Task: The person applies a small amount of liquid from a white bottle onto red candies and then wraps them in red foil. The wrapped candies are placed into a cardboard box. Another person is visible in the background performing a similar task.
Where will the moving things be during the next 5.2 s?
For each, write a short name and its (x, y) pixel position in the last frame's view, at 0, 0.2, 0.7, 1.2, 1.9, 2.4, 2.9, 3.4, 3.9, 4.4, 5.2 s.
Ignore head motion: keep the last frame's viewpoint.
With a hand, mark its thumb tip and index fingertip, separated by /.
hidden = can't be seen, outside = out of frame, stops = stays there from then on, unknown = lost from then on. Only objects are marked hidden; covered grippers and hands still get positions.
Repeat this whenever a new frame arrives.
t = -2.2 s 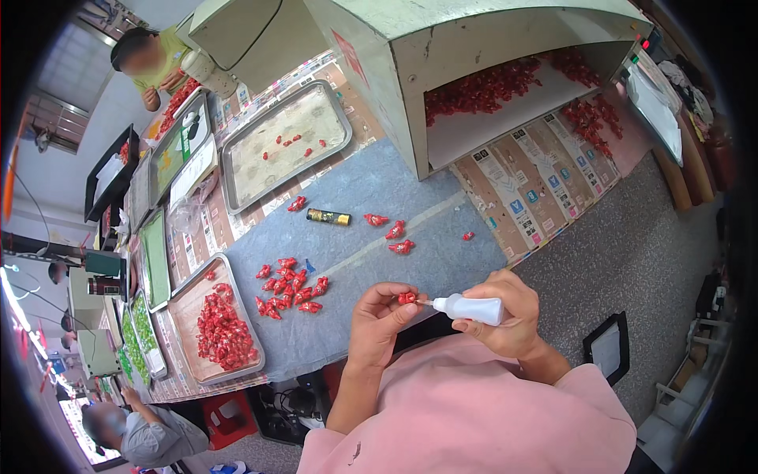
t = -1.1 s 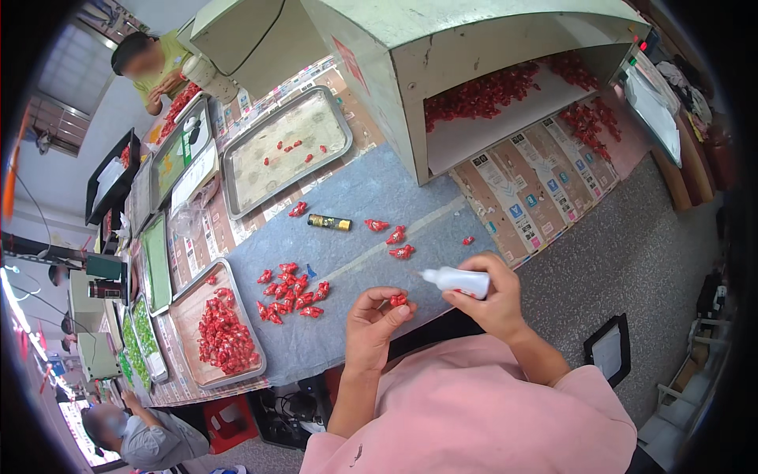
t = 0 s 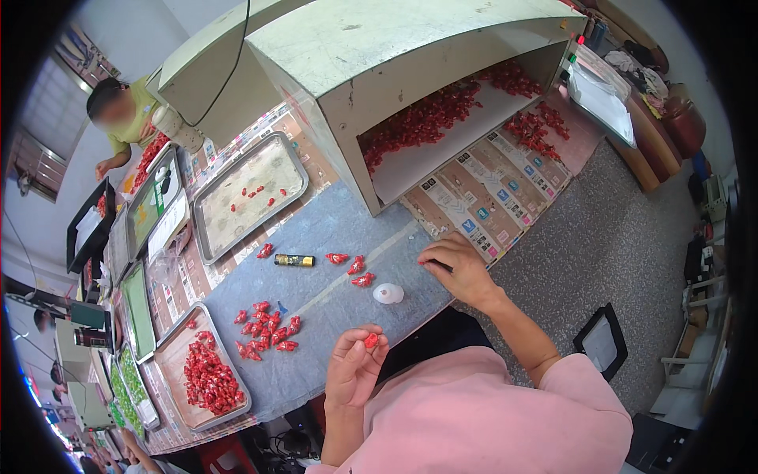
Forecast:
red candy-like piece: (372, 340) (375, 348) (380, 354) (366, 361) (370, 358) (383, 362) (367, 354) (382, 349) (386, 351) (394, 348) (396, 354)
tiny red part: (424, 261) (424, 261) (423, 292) (283, 204) hidden hidden hidden hidden hidden hidden hidden
left hand: (359, 345)/(363, 336) (362, 354)/(364, 343) (372, 364)/(371, 347) (358, 371)/(355, 357) (361, 366)/(360, 352) (374, 370)/(373, 355) (360, 363)/(358, 348) (380, 361)/(371, 347) (388, 361)/(376, 348) (395, 358)/(382, 347) (397, 363)/(385, 355)
right hand: (431, 269)/(424, 258) (433, 267)/(430, 259) (430, 295)/(427, 287) (291, 206)/(286, 198) (426, 170)/(421, 162) (383, 166)/(380, 165) (416, 199)/(412, 191) (403, 345)/(395, 335) (403, 347)/(396, 342) (406, 343)/(403, 343) (404, 355)/(402, 348)

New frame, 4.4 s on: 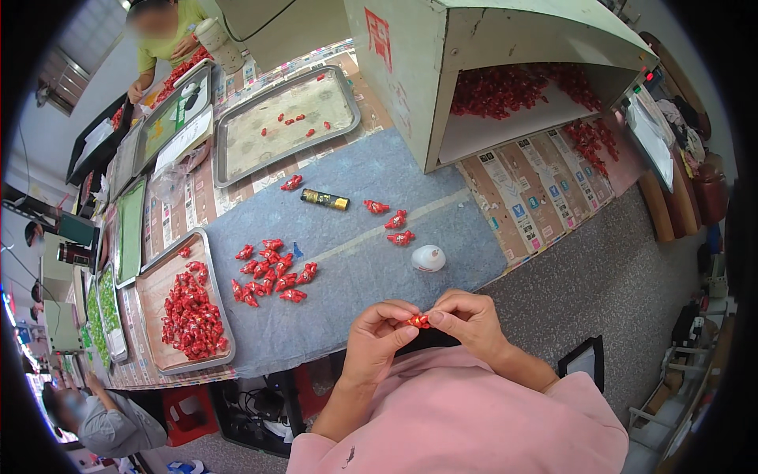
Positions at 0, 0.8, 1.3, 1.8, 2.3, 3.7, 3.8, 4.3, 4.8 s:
red candy-like piece: (418, 321) (420, 329) (413, 330) (411, 322) (411, 324) (410, 324) (410, 324) (397, 316) (307, 283)
left hand: (417, 334)/(407, 318) (417, 339)/(408, 327) (408, 340)/(401, 329) (409, 330)/(402, 318) (406, 329)/(401, 317) (407, 334)/(400, 323) (408, 334)/(400, 322) (393, 321)/(387, 308) (306, 291)/(297, 281)
right hand: (432, 318)/(428, 318) (429, 332)/(429, 323) (424, 333)/(421, 320) (424, 324)/(422, 315) (423, 321)/(424, 317) (421, 323)/(419, 315) (421, 323)/(419, 314) (426, 312)/(421, 303) (463, 282)/(463, 267)

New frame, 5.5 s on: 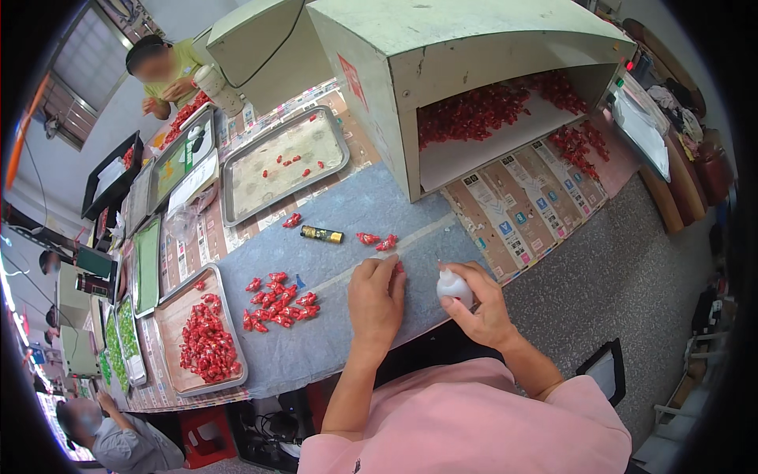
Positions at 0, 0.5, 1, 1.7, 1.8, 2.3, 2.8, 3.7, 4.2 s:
white glue bottle: (454, 288) (478, 305) (462, 318) (463, 322) (463, 323) (462, 322) (462, 321) (421, 277) (416, 272)
red candy-like piece: (392, 283) (392, 295) (400, 305) (401, 308) (401, 308) (403, 308) (402, 307) (383, 314) (385, 320)
left hand: (401, 276)/(396, 260) (396, 305)/(390, 286) (402, 314)/(399, 298) (404, 316)/(399, 302) (405, 316)/(399, 302) (405, 316)/(400, 301) (405, 315)/(401, 301) (384, 322)/(379, 306) (385, 328)/(380, 314)
right hand: (443, 301)/(447, 268) (456, 320)/(476, 290) (442, 335)/(459, 304) (445, 336)/(460, 309) (444, 337)/(460, 310) (443, 338)/(460, 311) (441, 338)/(459, 309) (418, 289)/(424, 266) (463, 206)/(457, 190)

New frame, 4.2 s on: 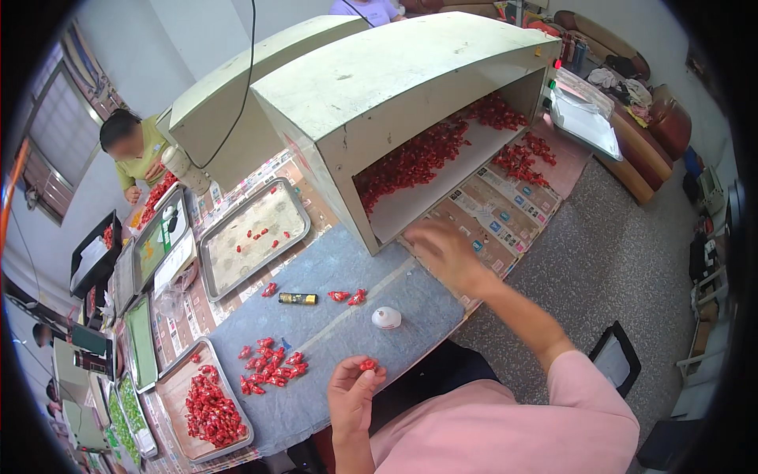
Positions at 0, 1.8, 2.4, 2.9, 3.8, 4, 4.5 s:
red candy-like piece: (368, 365) (399, 369) (398, 376) (387, 377) (383, 382) (380, 384) (381, 389)
left hand: (370, 372)/(363, 361) (401, 377)/(394, 366) (397, 384)/(389, 378) (393, 386)/(381, 377) (388, 391)/(376, 385) (385, 393)/(373, 387) (384, 397)/(371, 390)
right hand: (419, 249)/(411, 235) (411, 370)/(409, 363) (410, 375)/(409, 370) (404, 378)/(399, 372) (399, 382)/(394, 376) (396, 384)/(392, 378) (395, 388)/(391, 383)

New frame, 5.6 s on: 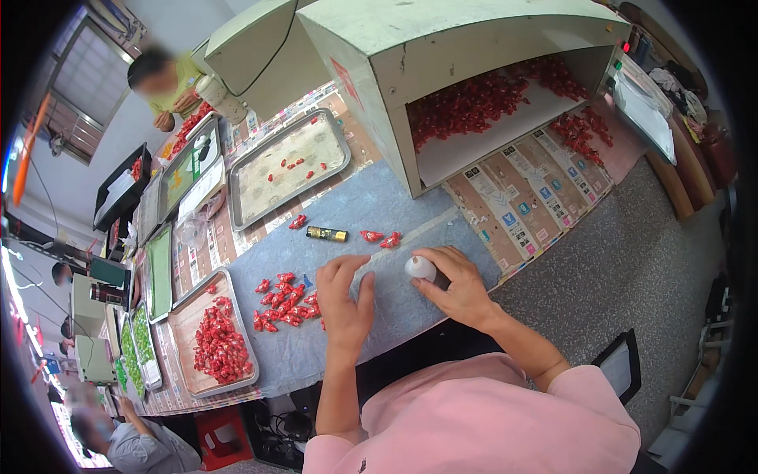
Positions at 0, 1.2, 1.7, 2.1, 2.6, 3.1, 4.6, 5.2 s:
white glue bottle: (420, 269) (448, 295) (461, 311) (459, 314) (457, 314) (459, 317) (431, 251) (425, 248)
red candy-like piece: (371, 236) (377, 301) (391, 310) (395, 308) (397, 309) (398, 308) (392, 310) (387, 310)
left hand: (366, 278)/(364, 261) (376, 303)/(382, 287) (399, 318)/(399, 297) (403, 317)/(399, 296) (406, 318)/(401, 297) (408, 319)/(403, 298) (398, 319)/(392, 299) (394, 318)/(388, 298)
right hand: (420, 281)/(421, 251) (440, 310)/(437, 279) (444, 328)/(463, 298) (443, 333)/(462, 303) (443, 332)/(459, 304) (443, 335)/(462, 307) (429, 266)/(433, 241) (473, 139)/(466, 129)

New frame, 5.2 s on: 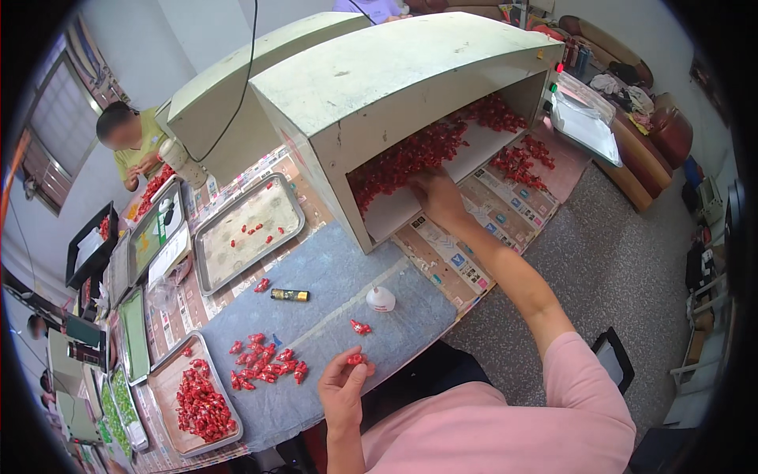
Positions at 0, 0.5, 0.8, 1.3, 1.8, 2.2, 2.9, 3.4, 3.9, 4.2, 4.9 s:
red candy-like piece: (355, 359) (356, 358) (369, 357) (385, 363) (393, 368) (394, 371) (385, 372) (381, 374) (375, 371) (334, 362) (294, 362)
tiny red part: hidden hidden (406, 336) (394, 361) hidden hidden hidden hidden hidden hidden hidden
left hand: (363, 366)/(355, 349) (365, 366)/(356, 348) (370, 365)/(365, 344) (380, 371)/(378, 356) (388, 376)/(381, 363) (391, 379)/(384, 370) (385, 381)/(376, 372) (383, 383)/(376, 370) (376, 380)/(366, 364) (337, 370)/(327, 358) (296, 373)/(288, 361)
right hand: (418, 190)/(411, 181) (418, 190)/(415, 182) (413, 338)/(405, 329) (403, 363)/(398, 356) (405, 366)/(402, 358) (404, 371)/(403, 364) (396, 372)/(392, 361) (395, 373)/(390, 361) (391, 366)/(385, 356) (406, 350)/(401, 343) (426, 312)/(423, 297)

